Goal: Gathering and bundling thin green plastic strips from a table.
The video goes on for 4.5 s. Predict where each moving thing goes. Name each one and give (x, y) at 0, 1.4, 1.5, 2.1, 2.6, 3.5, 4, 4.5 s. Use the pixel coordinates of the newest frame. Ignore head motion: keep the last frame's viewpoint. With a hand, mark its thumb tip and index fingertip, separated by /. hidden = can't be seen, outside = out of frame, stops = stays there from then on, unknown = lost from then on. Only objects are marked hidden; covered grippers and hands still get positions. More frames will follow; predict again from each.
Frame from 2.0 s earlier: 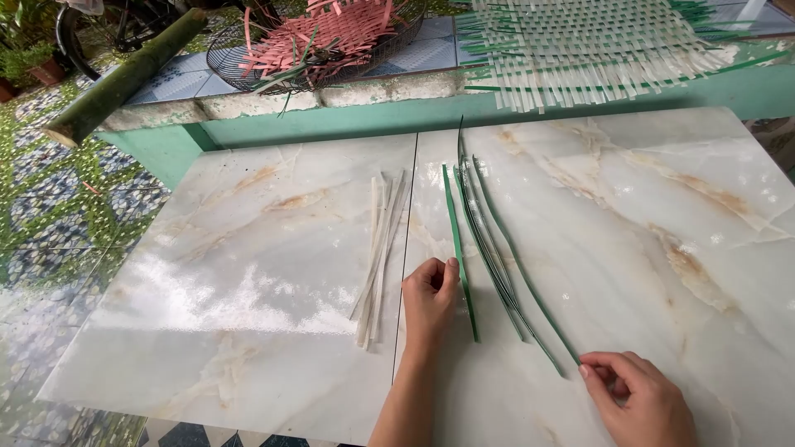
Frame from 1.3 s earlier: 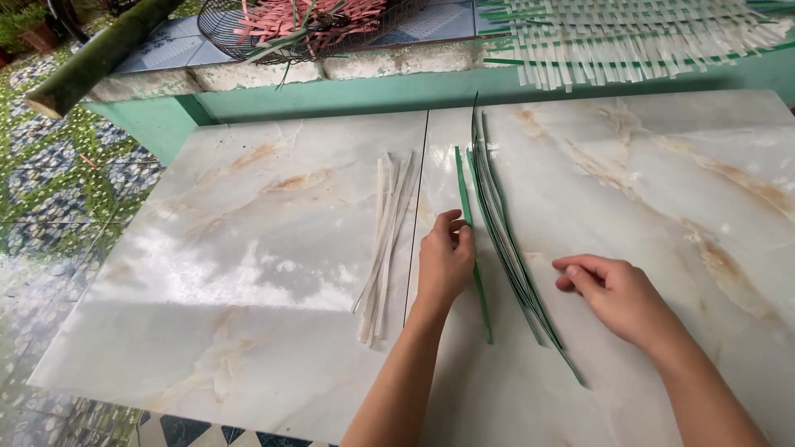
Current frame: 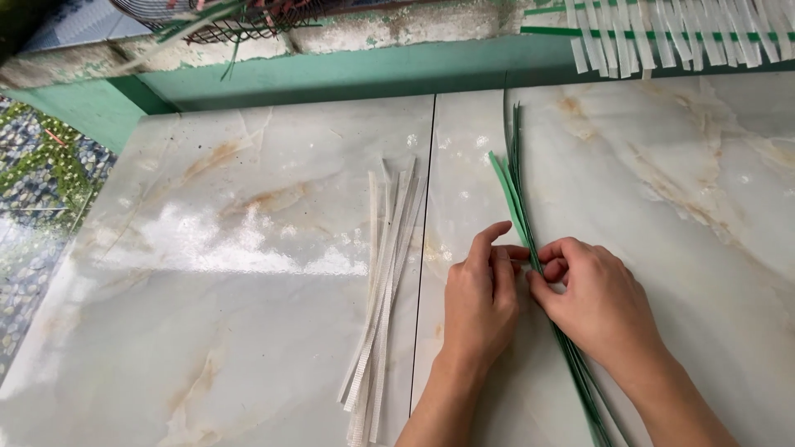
bundle of green plastic strips: (542, 279) (519, 266) (517, 265) (514, 256) (528, 255) (521, 261) (517, 256) (534, 254)
left hand: (501, 261)/(511, 228) (510, 247)/(506, 244) (507, 247)/(506, 245) (514, 246)/(509, 223) (515, 249)/(527, 232) (505, 239)/(505, 283) (514, 244)/(519, 268) (484, 238)/(498, 241)
right hand: (536, 276)/(544, 269) (515, 273)/(506, 281) (520, 265)/(508, 275) (528, 265)/(495, 255) (517, 268)/(498, 257) (519, 273)/(494, 259) (522, 273)/(495, 251) (533, 259)/(513, 250)

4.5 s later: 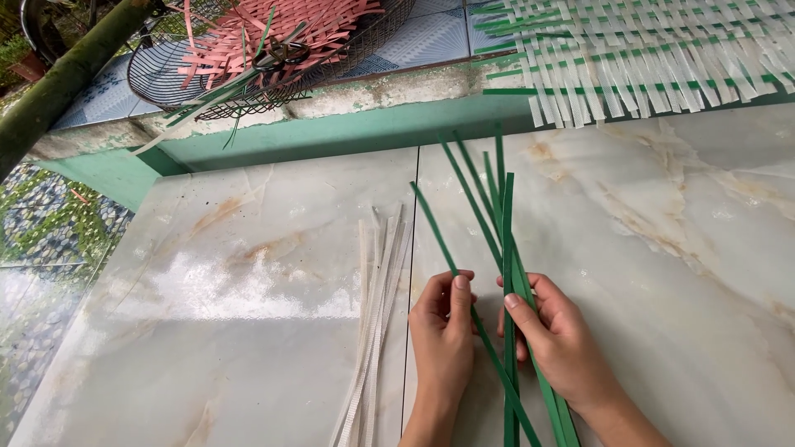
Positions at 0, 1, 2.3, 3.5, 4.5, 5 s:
bundle of green plastic strips: (513, 292) (522, 293) (529, 299) (526, 298) (527, 296) (520, 303)
left hand: (461, 279)/(476, 281) (470, 282)/(471, 271) (488, 297)/(483, 262) (521, 308)/(516, 289) (525, 319)/(523, 302) (501, 306)/(488, 307)
right hand: (509, 297)/(493, 289) (505, 297)/(505, 280) (510, 293)/(517, 293) (520, 287)/(508, 281) (522, 285)/(526, 302) (528, 286)/(520, 300)

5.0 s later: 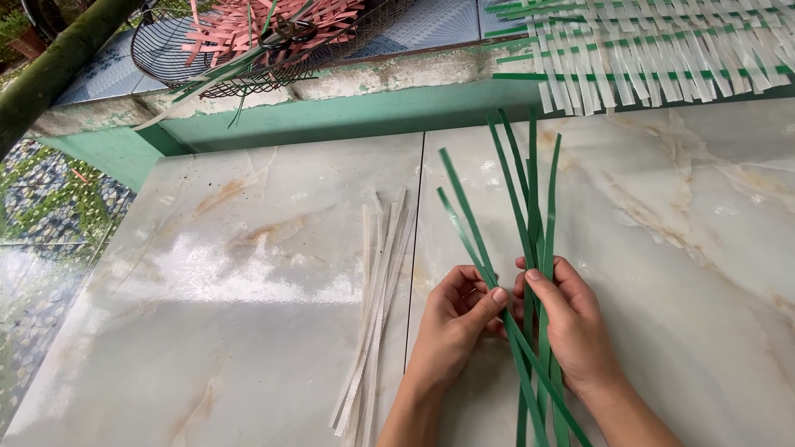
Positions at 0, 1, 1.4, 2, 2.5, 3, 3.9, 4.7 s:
bundle of green plastic strips: (522, 288) (514, 288) (508, 286) (501, 291) (501, 291) (496, 289) (485, 288) (479, 288)
left hand: (503, 291)/(490, 292) (511, 293)/(511, 282) (482, 276)/(492, 272) (496, 280)/(508, 276) (501, 281)/(503, 284) (496, 280)/(503, 271) (491, 274)/(501, 269) (479, 274)/(496, 268)
right hand: (531, 272)/(522, 286) (513, 284)/(498, 272) (521, 282)/(501, 267) (521, 274)/(511, 299) (509, 286)/(500, 273) (507, 290)/(506, 256) (513, 283)/(495, 282) (499, 302)/(484, 278)

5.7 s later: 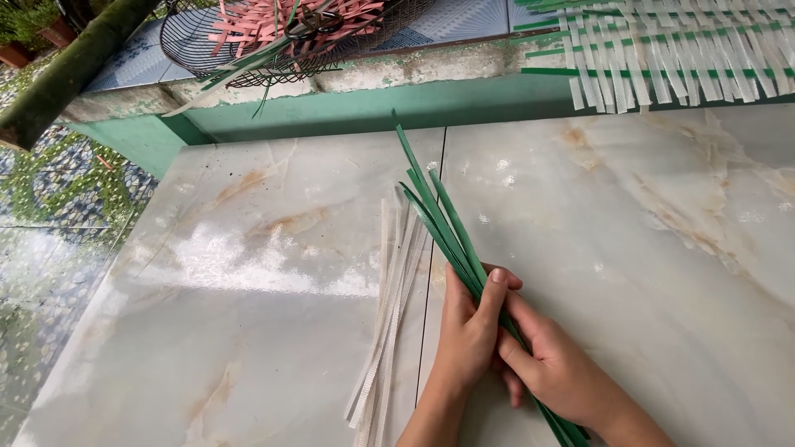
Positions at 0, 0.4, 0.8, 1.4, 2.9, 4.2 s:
bundle of green plastic strips: (482, 286) (485, 286) (484, 287) (485, 288) (503, 289) (490, 303)
left hand: (499, 272)/(495, 276) (474, 269)/(497, 279) (478, 272)/(497, 289) (474, 266)/(501, 281) (482, 266)/(516, 257) (466, 266)/(487, 287)
right hand: (494, 329)/(473, 281) (499, 316)/(477, 284) (502, 322)/(486, 330) (501, 321)/(498, 337) (511, 311)/(504, 335) (500, 311)/(511, 355)

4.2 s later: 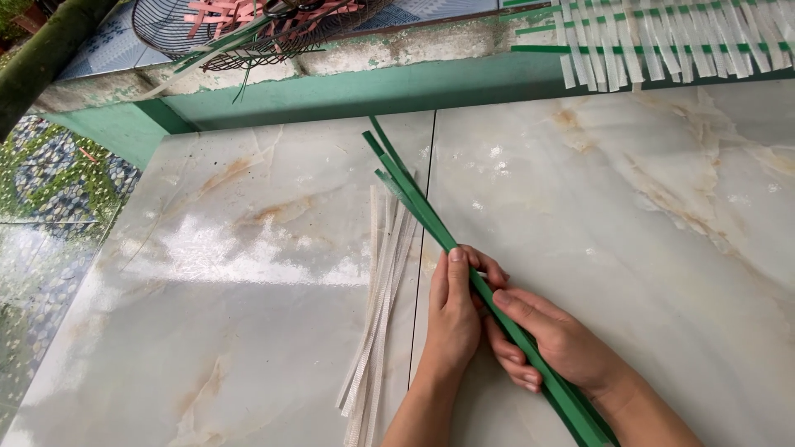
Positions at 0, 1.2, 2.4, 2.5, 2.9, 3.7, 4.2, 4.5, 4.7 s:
bundle of green plastic strips: (482, 286) (456, 287) (460, 287) (459, 287) (442, 302) (447, 289) (452, 284) stops
left hand: (456, 248)/(478, 270) (432, 239)/(453, 269) (446, 238)/(464, 267) (443, 237)/(465, 265) (400, 242)/(423, 264) (423, 238)/(442, 270) (441, 242)/(453, 277) (435, 241)/(447, 281) (429, 238)/(454, 270)
right hand: (492, 293)/(504, 338) (469, 345)/(472, 364) (471, 340)/(464, 358) (470, 342)/(467, 359) (471, 334)/(462, 363) (470, 335)/(464, 358) (460, 337)/(486, 375) (465, 329)/(470, 362) (467, 326)/(470, 361)

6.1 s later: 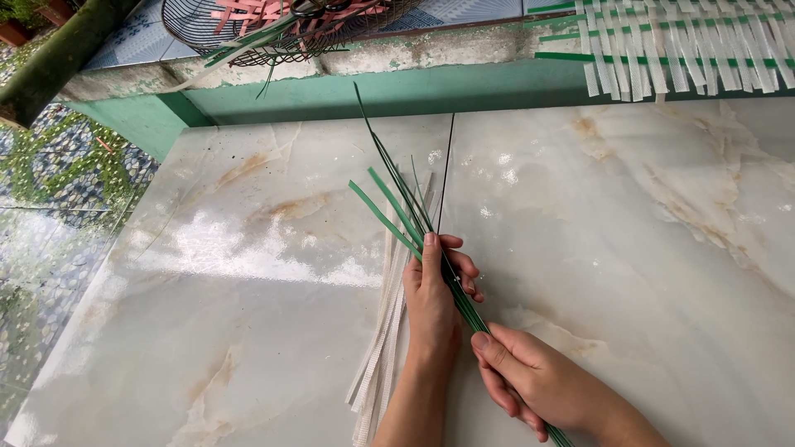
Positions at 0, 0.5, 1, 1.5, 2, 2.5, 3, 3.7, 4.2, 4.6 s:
bundle of green plastic strips: (457, 288) (450, 290) (451, 291) (457, 287) (509, 259) (505, 272) stops
left hand: (432, 235)/(461, 247) (425, 236)/(426, 213) (424, 236)/(426, 213) (446, 236)/(449, 282) (503, 273)/(534, 248) (504, 260)/(530, 255) (506, 264)/(535, 260) (508, 262)/(532, 260) (514, 269)/(536, 265) (510, 261)/(515, 277)
right hand: (474, 336)/(498, 377) (470, 337)/(494, 373) (468, 338)/(489, 373) (458, 347)/(483, 374) (525, 300)/(512, 352) (513, 298)/(495, 334) (508, 304)/(493, 329) (512, 303)/(502, 336) (512, 309)/(491, 333) (511, 301)/(484, 292)

